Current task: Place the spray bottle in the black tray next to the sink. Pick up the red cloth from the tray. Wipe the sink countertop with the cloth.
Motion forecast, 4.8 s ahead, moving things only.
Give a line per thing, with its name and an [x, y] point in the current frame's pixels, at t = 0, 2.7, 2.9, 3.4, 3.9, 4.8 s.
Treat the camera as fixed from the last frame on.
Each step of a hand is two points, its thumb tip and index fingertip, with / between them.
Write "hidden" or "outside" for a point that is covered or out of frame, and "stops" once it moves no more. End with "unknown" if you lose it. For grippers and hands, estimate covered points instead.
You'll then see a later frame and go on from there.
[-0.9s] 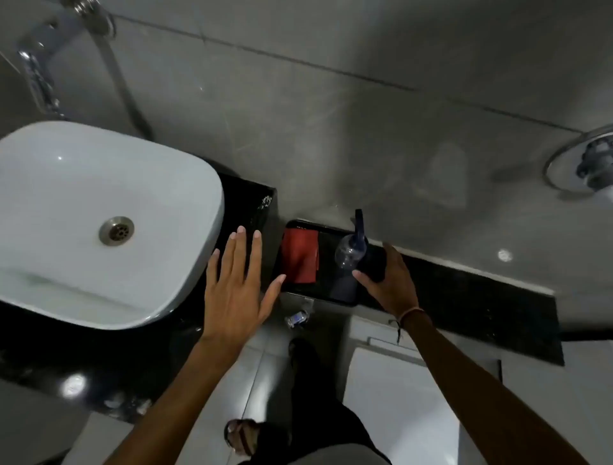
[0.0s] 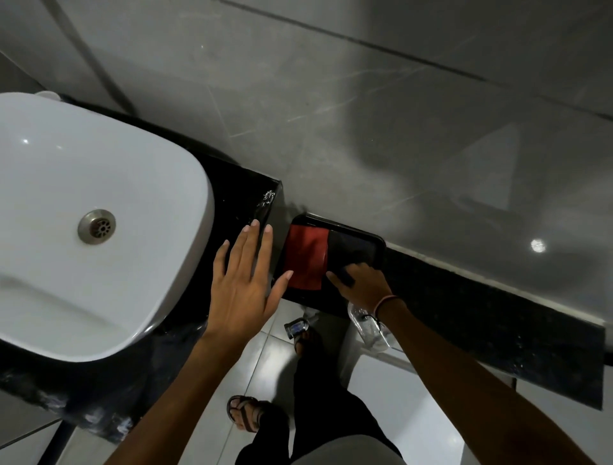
clear spray bottle with blue trigger: [367, 319] [370, 256] stops
red cloth: [306, 256] [285, 197] [250, 202] [229, 254] [235, 236] [163, 370]
left hand: [283, 268]/[260, 229] [75, 290]/[79, 251] [82, 319]/[88, 283] [71, 316]/[80, 282] [73, 319]/[74, 280] [203, 360]/[169, 332]
right hand: [329, 273]/[348, 284] [281, 184]/[292, 175] [237, 197]/[244, 179] [222, 255]/[220, 239] [220, 242]/[225, 224] [123, 237]/[153, 212]

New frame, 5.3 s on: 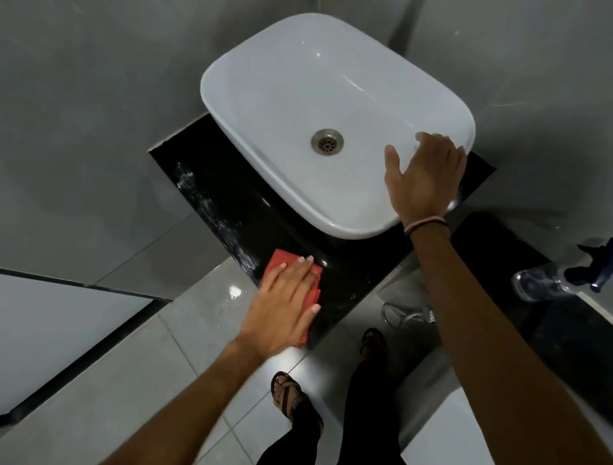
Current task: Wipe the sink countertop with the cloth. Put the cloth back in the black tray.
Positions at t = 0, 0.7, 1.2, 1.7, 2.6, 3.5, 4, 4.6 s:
red cloth: [292, 288] [210, 173] [249, 219] [178, 143] [353, 270] [325, 299] [344, 312] [487, 251]
left hand: [314, 304]/[309, 271] [216, 178]/[221, 154] [276, 240]/[275, 206] [194, 151]/[196, 138] [363, 296]/[371, 264] [359, 299]/[343, 270] [346, 302]/[332, 275] [479, 238]/[492, 222]
right hand: [394, 148]/[424, 138] [388, 148]/[420, 142] [379, 152]/[410, 144] [392, 141]/[412, 141] [391, 149]/[409, 149] [417, 146]/[426, 143] [343, 336]/[348, 327] [460, 273]/[455, 268]

